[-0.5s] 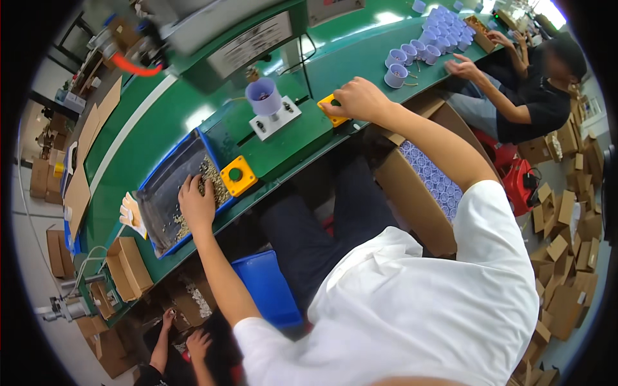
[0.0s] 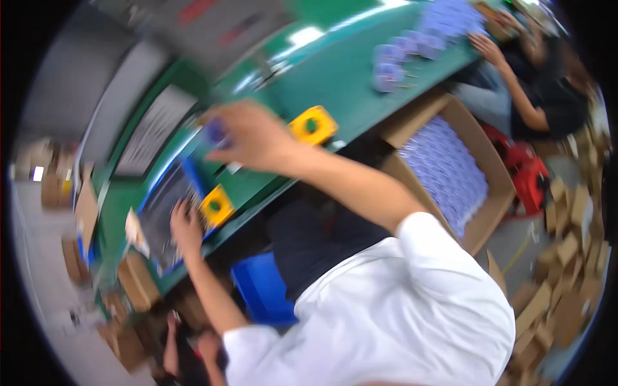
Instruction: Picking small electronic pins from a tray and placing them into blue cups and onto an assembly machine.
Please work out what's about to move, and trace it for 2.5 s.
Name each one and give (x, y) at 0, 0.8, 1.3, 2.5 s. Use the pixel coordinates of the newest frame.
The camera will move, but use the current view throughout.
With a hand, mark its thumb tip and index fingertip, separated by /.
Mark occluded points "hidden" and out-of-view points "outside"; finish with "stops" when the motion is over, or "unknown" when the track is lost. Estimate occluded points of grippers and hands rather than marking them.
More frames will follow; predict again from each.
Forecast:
light blue plastic cup: (218, 132) (332, 95) (332, 95) (306, 19)
right hand: (213, 160)/(215, 116) (343, 117)/(346, 111) (330, 119)/(334, 101) (294, 36)/(300, 17)

